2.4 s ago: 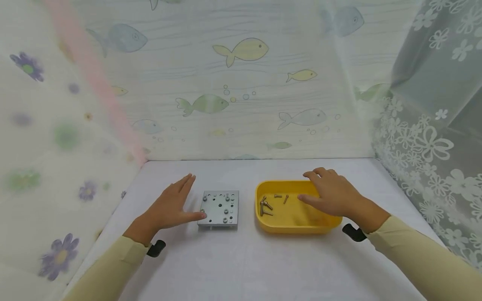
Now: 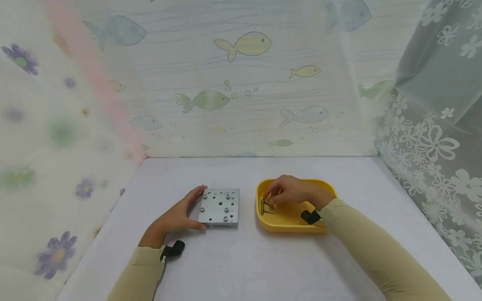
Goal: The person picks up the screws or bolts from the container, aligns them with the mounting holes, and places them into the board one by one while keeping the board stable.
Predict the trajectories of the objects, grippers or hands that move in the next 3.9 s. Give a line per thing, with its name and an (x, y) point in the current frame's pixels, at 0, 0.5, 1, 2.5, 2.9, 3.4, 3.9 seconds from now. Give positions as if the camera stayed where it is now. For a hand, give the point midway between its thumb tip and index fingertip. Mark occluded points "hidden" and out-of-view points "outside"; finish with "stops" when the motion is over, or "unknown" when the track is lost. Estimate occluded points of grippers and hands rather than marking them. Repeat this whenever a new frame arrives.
long silver bolt: (262, 207) (262, 207) (264, 210) (265, 211) (265, 205) (266, 198) (263, 189)
right hand: (266, 200) (263, 202) (265, 204) (268, 208) (269, 203) (270, 196) (269, 188)

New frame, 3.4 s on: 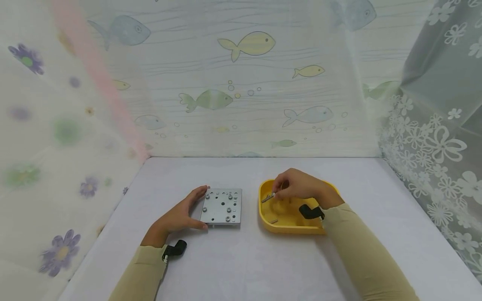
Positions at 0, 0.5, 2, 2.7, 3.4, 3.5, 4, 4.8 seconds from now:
long silver bolt: (268, 198) (266, 189) (236, 187) (229, 191) (223, 198) (223, 199) stops
right hand: (273, 196) (271, 188) (241, 185) (229, 188) (222, 196) (221, 197) (221, 201) (228, 188)

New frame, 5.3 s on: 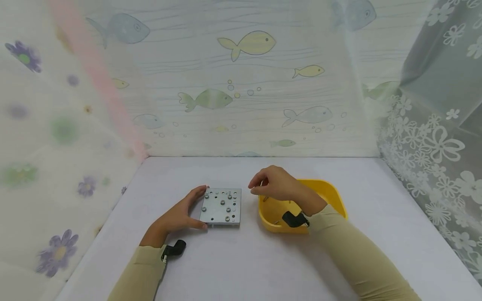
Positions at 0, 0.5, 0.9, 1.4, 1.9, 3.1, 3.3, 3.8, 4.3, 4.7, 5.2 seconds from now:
thin silver screw: (275, 222) (275, 222) (275, 222) (274, 220) (273, 217) (270, 216) (270, 215) (268, 206) (268, 197) (265, 191) (247, 192)
right hand: (249, 191) (266, 202) (273, 218) (273, 219) (274, 215) (267, 216) (266, 215) (267, 206) (268, 197) (263, 188) (245, 191)

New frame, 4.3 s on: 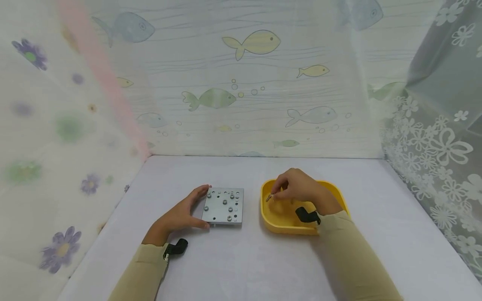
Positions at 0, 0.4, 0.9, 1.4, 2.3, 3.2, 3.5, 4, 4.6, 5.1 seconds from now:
thin silver screw: (270, 197) (267, 191) (250, 191) (228, 203) (214, 214) stops
right hand: (271, 197) (266, 187) (248, 190) (227, 200) (211, 214) (210, 217) stops

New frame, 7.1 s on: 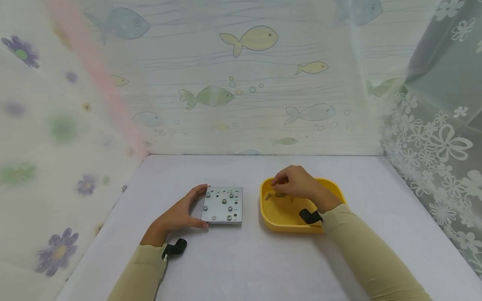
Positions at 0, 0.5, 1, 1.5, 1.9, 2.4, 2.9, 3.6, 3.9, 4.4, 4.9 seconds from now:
short silver bolt: (280, 195) (278, 195) (277, 194) (277, 195) (277, 194) (275, 189) (272, 185) (264, 184) (257, 189) (246, 201) (237, 209)
right hand: (270, 188) (274, 193) (274, 196) (274, 198) (275, 197) (273, 190) (270, 185) (262, 184) (255, 189) (244, 200) (235, 208)

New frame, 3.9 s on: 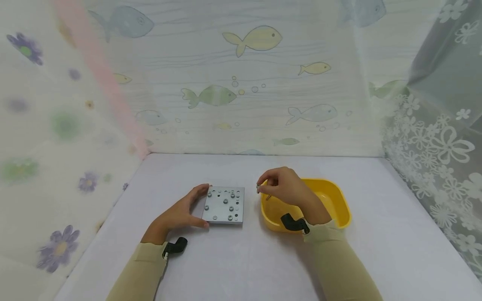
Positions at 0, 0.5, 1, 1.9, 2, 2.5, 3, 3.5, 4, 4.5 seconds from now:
short silver bolt: (258, 189) (247, 200) (238, 208) (236, 213) stops
right hand: (256, 189) (245, 200) (236, 207) (233, 214) (233, 214) (233, 215) (235, 209) (249, 197) (266, 190) (283, 188)

